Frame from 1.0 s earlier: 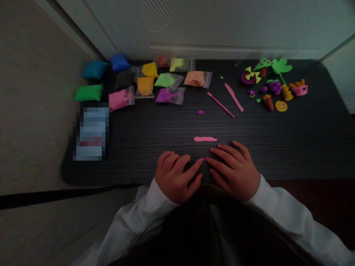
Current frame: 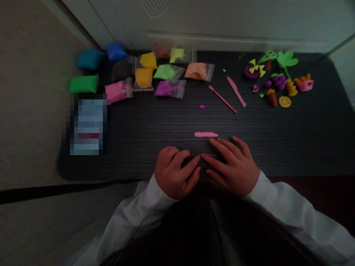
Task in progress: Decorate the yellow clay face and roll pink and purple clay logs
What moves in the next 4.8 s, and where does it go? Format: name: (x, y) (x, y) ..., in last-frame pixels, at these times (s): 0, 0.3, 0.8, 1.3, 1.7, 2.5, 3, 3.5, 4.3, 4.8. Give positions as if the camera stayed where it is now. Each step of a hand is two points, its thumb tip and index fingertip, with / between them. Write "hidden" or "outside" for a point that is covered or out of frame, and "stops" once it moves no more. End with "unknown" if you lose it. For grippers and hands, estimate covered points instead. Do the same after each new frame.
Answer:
purple clay log: (206, 155) (205, 155) (205, 155) (205, 156) (206, 156) (211, 154) (211, 151) (206, 147) (209, 146) (209, 147)
left hand: (196, 170)/(201, 158) (196, 170)/(201, 158) (196, 170)/(201, 157) (195, 171)/(200, 158) (195, 170)/(200, 158) (211, 163)/(210, 150) (205, 156)/(208, 155) (207, 154)/(207, 149) (204, 152)/(206, 149) (204, 154)/(208, 149)
right hand: (210, 172)/(203, 156) (211, 172)/(204, 156) (215, 170)/(209, 157) (218, 168)/(212, 158) (221, 164)/(216, 155) (222, 157)/(218, 153) (221, 160)/(218, 141) (213, 149)/(208, 148) (215, 148)/(212, 141) (214, 148)/(211, 145)

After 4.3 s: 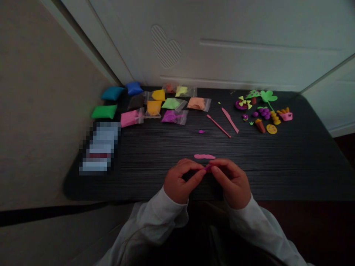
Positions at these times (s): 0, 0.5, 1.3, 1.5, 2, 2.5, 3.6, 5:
purple clay log: (207, 168) (208, 169) (207, 167) (206, 168) (207, 167) (206, 167) (207, 175) (207, 177)
left hand: (204, 173)/(205, 171) (204, 176)/(206, 171) (200, 173)/(203, 167) (201, 173)/(204, 168) (199, 172)/(202, 168) (199, 173)/(200, 162) (202, 179)/(204, 164) (201, 193)/(204, 181)
right hand: (213, 170)/(210, 164) (213, 171)/(210, 167) (210, 170)/(209, 166) (208, 171)/(209, 161) (210, 170)/(209, 168) (210, 170)/(210, 166) (213, 182)/(207, 170) (220, 186)/(214, 176)

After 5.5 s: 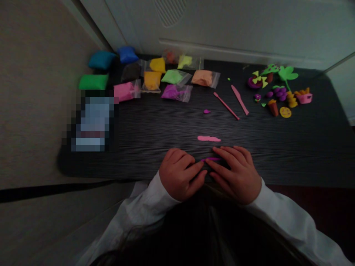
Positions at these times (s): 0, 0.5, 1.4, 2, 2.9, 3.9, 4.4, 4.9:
left hand: (203, 174)/(205, 164) (203, 175)/(205, 164) (202, 172)/(206, 161) (202, 173)/(206, 162) (200, 172)/(205, 163) (200, 172)/(204, 162) (199, 168)/(203, 158) (204, 160)/(204, 155)
right hand: (214, 175)/(206, 162) (214, 174)/(206, 161) (218, 173)/(212, 161) (221, 171)/(215, 161) (220, 172)/(213, 160) (217, 174)/(208, 162) (218, 170)/(211, 158) (214, 162)/(211, 159)

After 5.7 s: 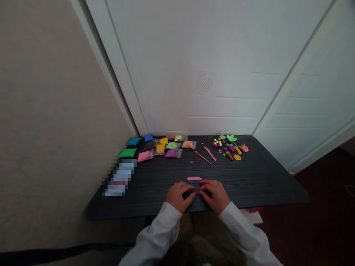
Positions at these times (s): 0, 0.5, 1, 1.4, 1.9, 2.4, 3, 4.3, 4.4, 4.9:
purple clay log: (196, 193) (197, 191) (195, 183) (192, 177) (191, 176) (191, 176) (191, 176) (196, 186) stops
left hand: (194, 193)/(194, 188) (196, 191)/(197, 191) (193, 185)/(195, 180) (185, 181)/(187, 175) (183, 180)/(186, 176) (183, 180)/(186, 176) (184, 180)/(186, 177) (157, 172)/(152, 169) (173, 178)/(172, 173) (195, 186)/(197, 178)
right hand: (202, 192)/(201, 191) (204, 193)/(201, 182) (202, 184)/(201, 184) (198, 178)/(197, 178) (197, 178)/(197, 179) (197, 178)/(197, 179) (197, 178)/(197, 179) (202, 189)/(202, 189) (202, 189)/(202, 188) (202, 185)/(201, 185)

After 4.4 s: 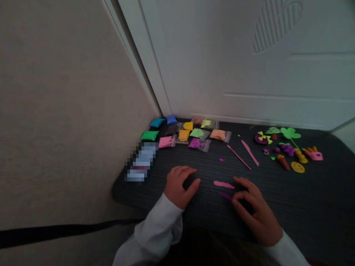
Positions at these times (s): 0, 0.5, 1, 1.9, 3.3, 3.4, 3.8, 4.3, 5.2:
purple clay log: (227, 197) (227, 196) (227, 196) (230, 196) (235, 198) stops
left hand: (197, 180)/(195, 171) (226, 200)/(229, 187) (224, 198)/(226, 190) (218, 202)/(221, 194) (226, 212)/(230, 196) (227, 212)/(230, 197) (230, 214)/(233, 197) (232, 215)/(234, 196) (235, 217)/(236, 199)
right hand: (236, 204)/(235, 202) (237, 202)/(235, 200) (238, 203)/(236, 197) (241, 201)/(242, 203) (238, 214)/(232, 199) (239, 215)/(233, 199) (241, 215)/(235, 200) (243, 213)/(237, 198) (251, 218)/(244, 204)

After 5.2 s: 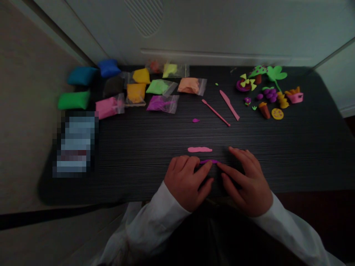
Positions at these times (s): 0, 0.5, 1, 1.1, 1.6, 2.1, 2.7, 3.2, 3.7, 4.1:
left hand: (210, 181)/(212, 162) (214, 181)/(216, 162) (213, 181)/(216, 161) (214, 181)/(216, 161) (213, 180)/(216, 162) (213, 180)/(216, 162) (212, 181)/(215, 161) (212, 180)/(215, 161) (209, 180)/(212, 163) (203, 178)/(208, 161)
right hand: (226, 177)/(220, 166) (226, 176)/(221, 164) (226, 174)/(222, 162) (226, 174)/(221, 162) (226, 176)/(221, 163) (224, 174)/(219, 163) (225, 173)/(220, 162) (221, 174)/(217, 162) (219, 176)/(215, 162) (218, 176)/(213, 160)

